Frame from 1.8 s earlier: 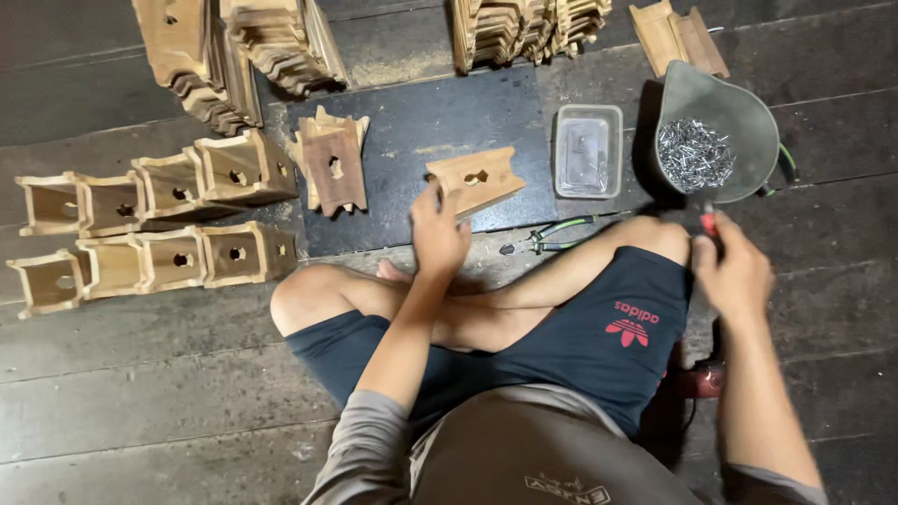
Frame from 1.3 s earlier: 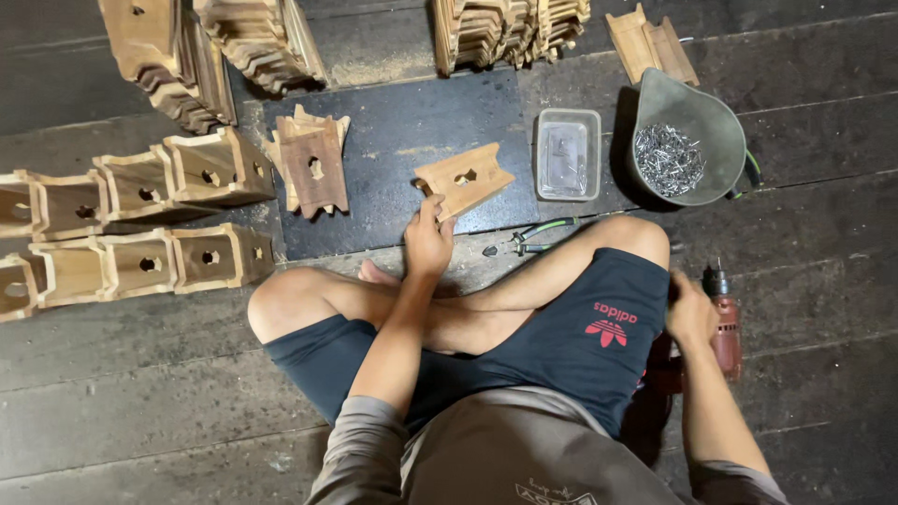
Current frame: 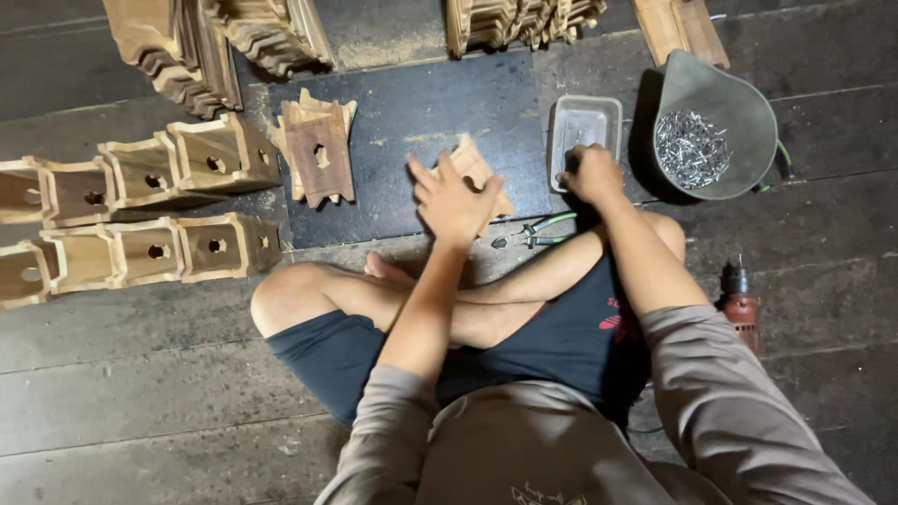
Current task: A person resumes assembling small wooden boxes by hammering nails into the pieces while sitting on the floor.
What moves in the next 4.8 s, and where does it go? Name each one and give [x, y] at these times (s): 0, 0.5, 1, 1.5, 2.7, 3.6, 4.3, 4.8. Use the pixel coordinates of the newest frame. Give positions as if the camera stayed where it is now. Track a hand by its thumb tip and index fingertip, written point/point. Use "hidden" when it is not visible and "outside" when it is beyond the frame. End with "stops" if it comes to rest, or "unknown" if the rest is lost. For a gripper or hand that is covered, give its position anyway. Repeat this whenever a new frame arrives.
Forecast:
light wooden box with cut-out hole: [474, 180] [487, 170] [465, 166] stops
left hand: [497, 183]/[444, 154] [502, 202]/[515, 152] [465, 205]/[415, 161] [466, 201]/[443, 177] [433, 164]/[428, 170] stops
right hand: [564, 176]/[570, 159] [566, 176]/[566, 165] [561, 177]/[560, 161] [563, 176]/[558, 167] [515, 197]/[519, 197] [499, 183]/[498, 185] [498, 187]/[484, 183] [489, 188]/[479, 187]

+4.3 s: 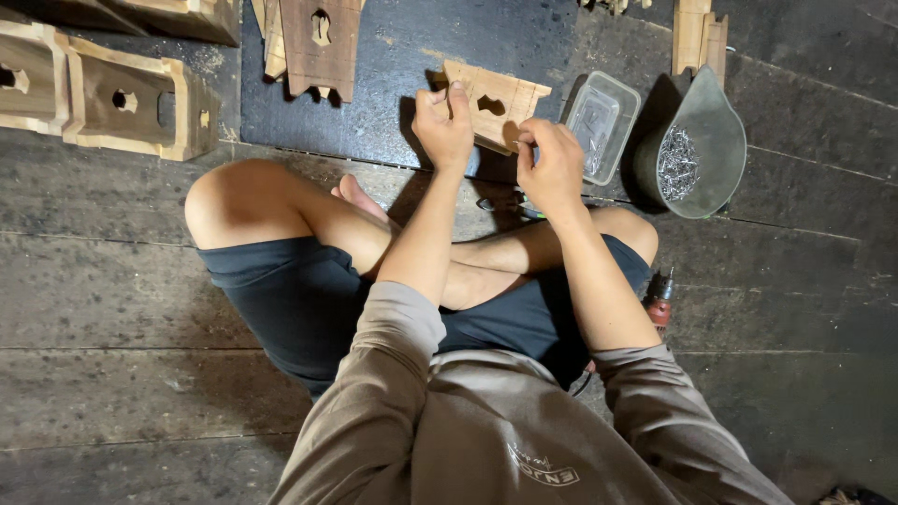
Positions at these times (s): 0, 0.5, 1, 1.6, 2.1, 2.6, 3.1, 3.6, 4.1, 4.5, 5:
claw hammer with red and black handle: hidden hidden hidden hidden hidden hidden hidden hidden [707, 304] [574, 193] [566, 182]
right hand: [530, 145]/[520, 135] [521, 142]/[513, 138] [521, 152]/[526, 131] [519, 151]/[529, 142] [539, 169]/[546, 159] [648, 290]/[647, 283] [617, 300]/[615, 294] [612, 299]/[626, 298] [680, 310]/[703, 308] [561, 223]/[584, 192] [554, 209]/[569, 198]

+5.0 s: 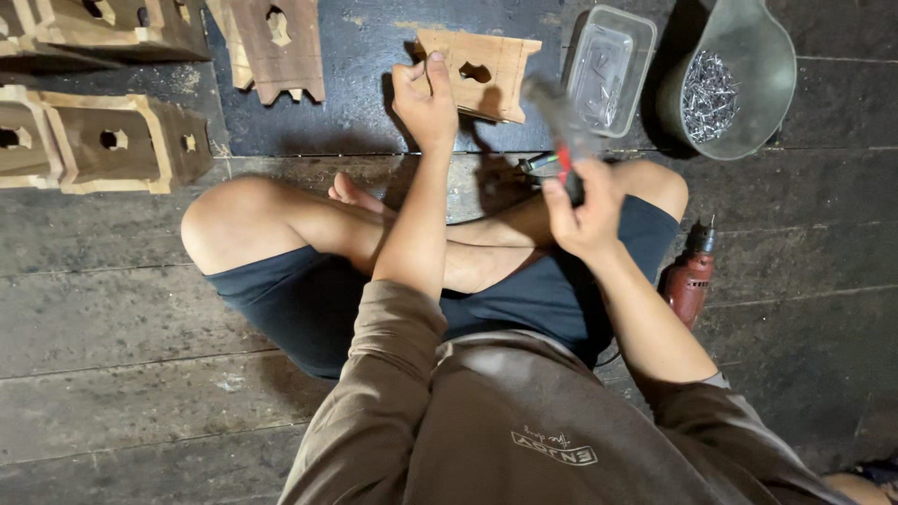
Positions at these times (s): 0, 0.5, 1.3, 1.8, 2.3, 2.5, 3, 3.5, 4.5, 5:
claw hammer with red and black handle: [563, 151] [585, 166] [571, 159] [540, 152] [537, 146] [536, 158] [537, 143] [673, 187] hidden hidden
left hand: [433, 58]/[425, 75] [430, 59]/[425, 75] [433, 60]/[426, 79] [432, 58]/[425, 77] [436, 56]/[427, 70] [436, 59]/[425, 72] [437, 56]/[423, 65] [438, 43]/[429, 38] [468, 157]/[472, 78] [465, 154]/[475, 73]
right hand: [552, 183]/[568, 168] [563, 203]/[592, 173] [556, 194]/[575, 170] [537, 186]/[548, 159] [530, 176]/[539, 147] [527, 186]/[533, 158] [532, 173]/[540, 145] [643, 214]/[679, 187] [588, 111]/[596, 97] [593, 117]/[596, 110]

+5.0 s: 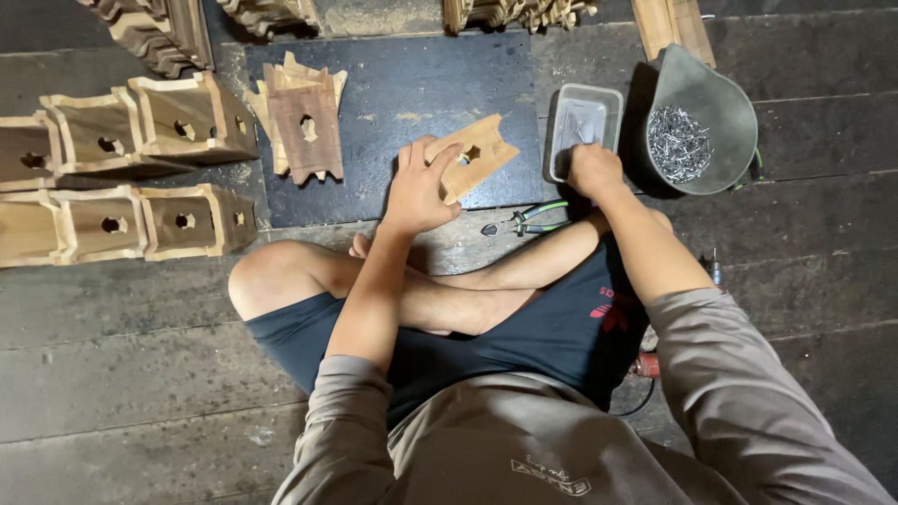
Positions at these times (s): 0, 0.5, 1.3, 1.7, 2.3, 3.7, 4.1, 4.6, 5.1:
right hand: [576, 173]/[580, 167] [558, 174]/[554, 168] [596, 139]/[598, 139] [531, 166]/[527, 165] [476, 183]/[474, 186] [472, 188]/[472, 191] [472, 189]/[474, 190] [469, 191]/[470, 193] [477, 200]/[451, 133]

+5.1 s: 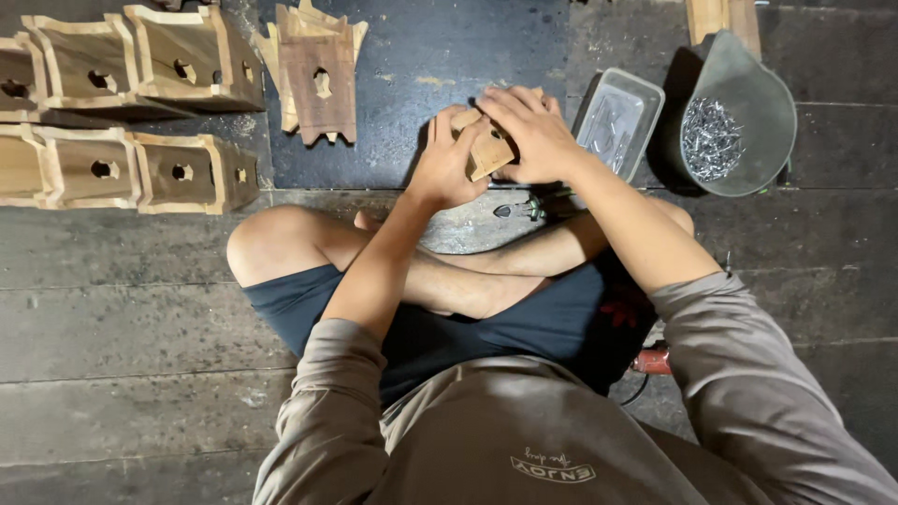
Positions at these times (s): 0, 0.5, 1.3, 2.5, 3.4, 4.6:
right hand: [499, 175]/[479, 99] [506, 169]/[529, 115] [692, 283]/[726, 282] [540, 205]/[540, 175] [551, 207]/[555, 177] [550, 196]/[547, 172]

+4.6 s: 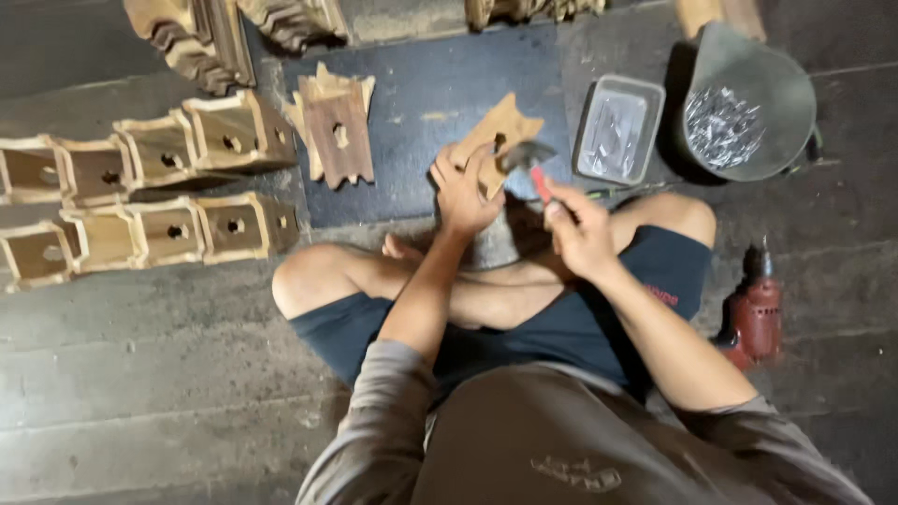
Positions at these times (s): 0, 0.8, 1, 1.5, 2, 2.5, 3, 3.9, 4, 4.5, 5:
claw hammer with red and black handle: [537, 177] [537, 201] [657, 250] [702, 326] [695, 327] [695, 327] hidden hidden hidden hidden hidden
right hand: [553, 206]/[546, 184] [548, 224]/[543, 203] [657, 270]/[665, 252] [692, 330]/[703, 319] [601, 158]/[613, 133] [587, 154]/[601, 147] [596, 148]/[602, 144] [520, 162]/[522, 160] [521, 159]/[521, 160] stops

